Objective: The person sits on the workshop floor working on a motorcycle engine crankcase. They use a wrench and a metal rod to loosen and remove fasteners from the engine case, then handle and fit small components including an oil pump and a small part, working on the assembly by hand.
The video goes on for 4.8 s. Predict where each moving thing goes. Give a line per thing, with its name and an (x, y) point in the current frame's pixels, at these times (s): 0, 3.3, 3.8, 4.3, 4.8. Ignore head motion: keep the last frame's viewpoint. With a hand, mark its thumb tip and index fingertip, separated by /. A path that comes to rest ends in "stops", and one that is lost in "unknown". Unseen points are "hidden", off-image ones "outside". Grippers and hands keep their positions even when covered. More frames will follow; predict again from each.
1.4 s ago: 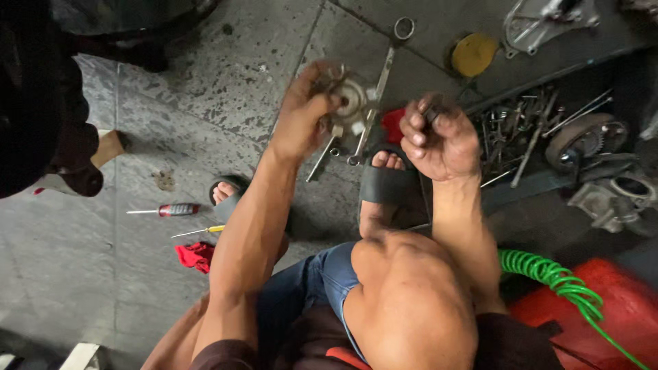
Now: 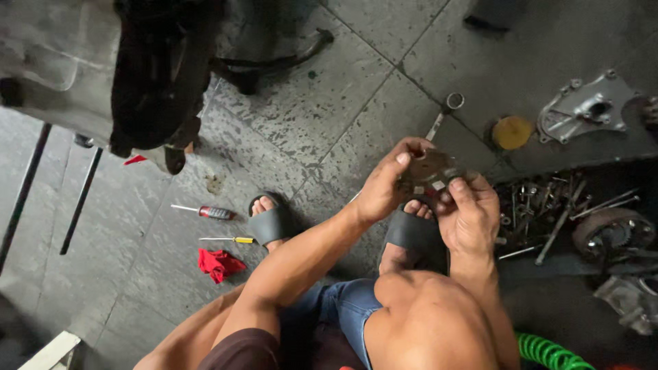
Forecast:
round metal plate with notched lugs: (430, 172) (384, 143) stops
small black slider piece: (452, 181) (503, 165) (527, 156) (528, 163) (498, 172)
right hand: (459, 183)/(460, 178) (501, 173)/(506, 156) (543, 166)/(532, 144) (543, 168)/(527, 157) (519, 173)/(507, 165)

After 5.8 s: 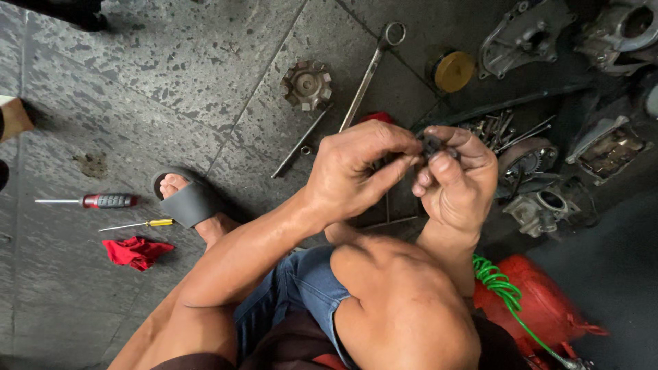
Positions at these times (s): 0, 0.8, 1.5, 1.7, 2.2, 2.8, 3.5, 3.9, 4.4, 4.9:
round metal plate with notched lugs: (306, 84) (306, 84) (311, 91) (322, 97) (368, 138) (366, 141) (355, 144) (372, 203) (377, 199) (354, 166)
small black slider piece: (431, 145) (425, 153) (416, 140) (417, 140) (424, 149) (413, 150) (405, 145) (405, 150) (400, 154) (398, 155)
left hand: (410, 159)/(414, 146) (398, 160)/(399, 148) (310, 93)/(282, 61) (321, 97)/(317, 79) (364, 142)/(360, 104) (355, 150)/(356, 107) (343, 157)/(339, 119) (350, 185)/(378, 164) (356, 189)/(388, 155) (339, 156)/(350, 136)
right hand: (441, 157)/(435, 135) (436, 163)/(420, 142) (426, 150)/(411, 131) (427, 150)/(412, 129) (425, 161)/(424, 137) (423, 157)/(415, 136) (420, 154)/(400, 135) (419, 160)/(396, 141) (412, 166)/(387, 143) (411, 166)/(389, 142)

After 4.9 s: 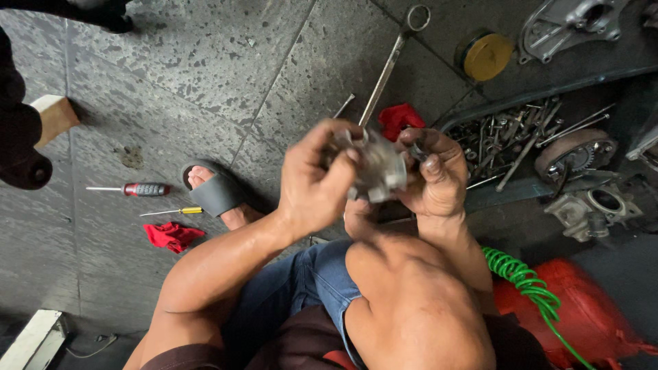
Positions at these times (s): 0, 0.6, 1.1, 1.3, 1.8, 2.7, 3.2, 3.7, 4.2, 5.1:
round metal plate with notched lugs: (368, 164) (356, 138) (355, 149) (360, 191) (363, 185) (363, 178) (366, 180) (346, 145) (336, 141) (346, 137)
small black slider piece: (418, 152) (412, 147) (406, 144) (405, 145) (399, 147) (392, 146) (394, 149) (401, 151) (391, 155) (383, 159)
left hand: (353, 154)/(365, 133) (338, 140)/(343, 109) (335, 152)/(351, 120) (335, 196)/(377, 150) (341, 195)/(390, 147) (343, 193)/(383, 137) (346, 191)/(387, 139) (319, 144)/(340, 99) (306, 135)/(331, 94) (321, 134)/(336, 89)
right hand: (431, 165)/(409, 138) (422, 160)/(410, 129) (411, 159)/(404, 128) (410, 159)/(402, 129) (405, 161)/(388, 128) (400, 158)/(383, 124) (412, 151)/(384, 128) (416, 153)/(394, 138) (407, 159)/(388, 145) (401, 162)/(388, 146)

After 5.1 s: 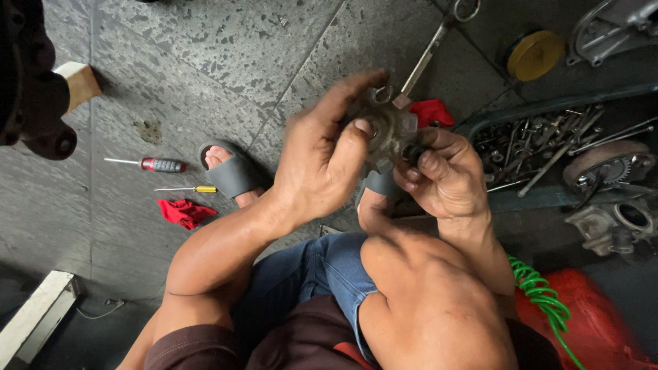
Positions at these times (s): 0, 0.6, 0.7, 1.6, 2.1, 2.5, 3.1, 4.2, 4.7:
round metal plate with notched lugs: (381, 127) (383, 137) (392, 135) (392, 131) (349, 122) (347, 104) (338, 56) (320, 55) (262, 52)
small black slider piece: (413, 154) (413, 157) (416, 153) (413, 150) (439, 110) (448, 103) outside outside (465, 1)
left hand: (356, 122)/(376, 75) (372, 125)/(385, 103) (377, 116)/(390, 95) (373, 105)/(391, 90) (342, 94)/(352, 92) (328, 79)/(340, 77) (328, 38)/(320, 37) (311, 43)/(303, 41) (353, 55)/(347, 46)
right hand: (433, 158)/(420, 141) (422, 161)/(413, 153) (422, 159)/(411, 152) (419, 155)/(405, 141) (456, 110)/(442, 84) (465, 111)/(446, 87) outside outside outside

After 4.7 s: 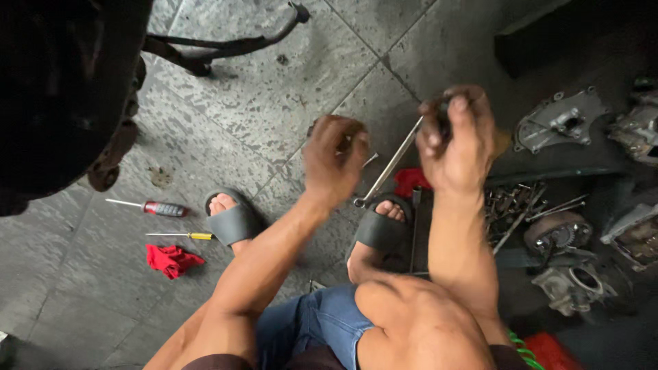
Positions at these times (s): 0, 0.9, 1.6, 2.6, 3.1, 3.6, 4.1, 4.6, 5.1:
small black slider piece: (443, 111) (452, 175) (443, 170) (437, 183) (435, 186) (432, 192) (431, 196) (426, 201) (418, 206)
left hand: (360, 136)/(357, 129) (448, 186)/(442, 162) (440, 186)/(439, 161) (430, 196)/(440, 170) (423, 195)/(437, 172) (419, 194)/(438, 179) (410, 204)/(427, 169) (413, 207)/(423, 187) (403, 206)/(424, 185)
right hand: (461, 100)/(457, 95) (471, 182)/(468, 170) (468, 191)/(461, 187) (449, 184)/(460, 182) (453, 192)/(457, 185) (455, 191)/(443, 177) (449, 202)/(434, 177) (442, 203)/(427, 183) (433, 207)/(411, 186)

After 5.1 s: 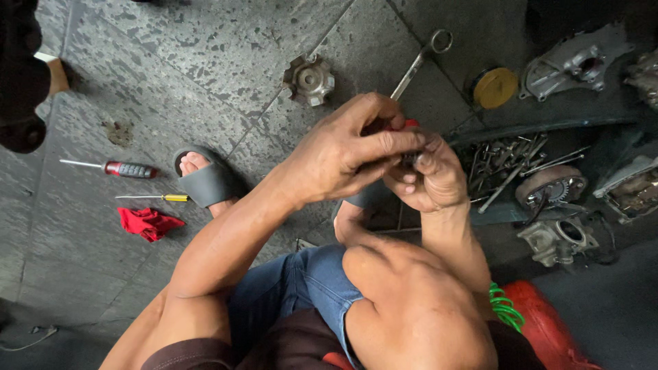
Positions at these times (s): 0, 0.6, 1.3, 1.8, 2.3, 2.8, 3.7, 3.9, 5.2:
round metal plate with notched lugs: (309, 79) (309, 79) (309, 79) (311, 79) (321, 86) (364, 114) (352, 120) (350, 130) (361, 128)
small black slider piece: (410, 158) (417, 149) (411, 140) (426, 131) (416, 130) (425, 143) (396, 147) (381, 151) (378, 150)
left hand: (393, 159)/(419, 133) (326, 98)/(325, 76) (393, 156)/(390, 136) (302, 77)/(278, 39) (313, 86)/(309, 70) (345, 119)/(368, 75) (294, 136)/(347, 92) (296, 167)/(340, 112) (323, 157)/(358, 108)
right hand: (427, 160)/(403, 136) (433, 150)/(413, 139) (421, 150)/(404, 131) (437, 140)/(422, 121) (430, 138)/(412, 125) (437, 150)/(416, 136) (413, 148)/(391, 128) (403, 151)/(376, 124) (399, 151)/(369, 134)

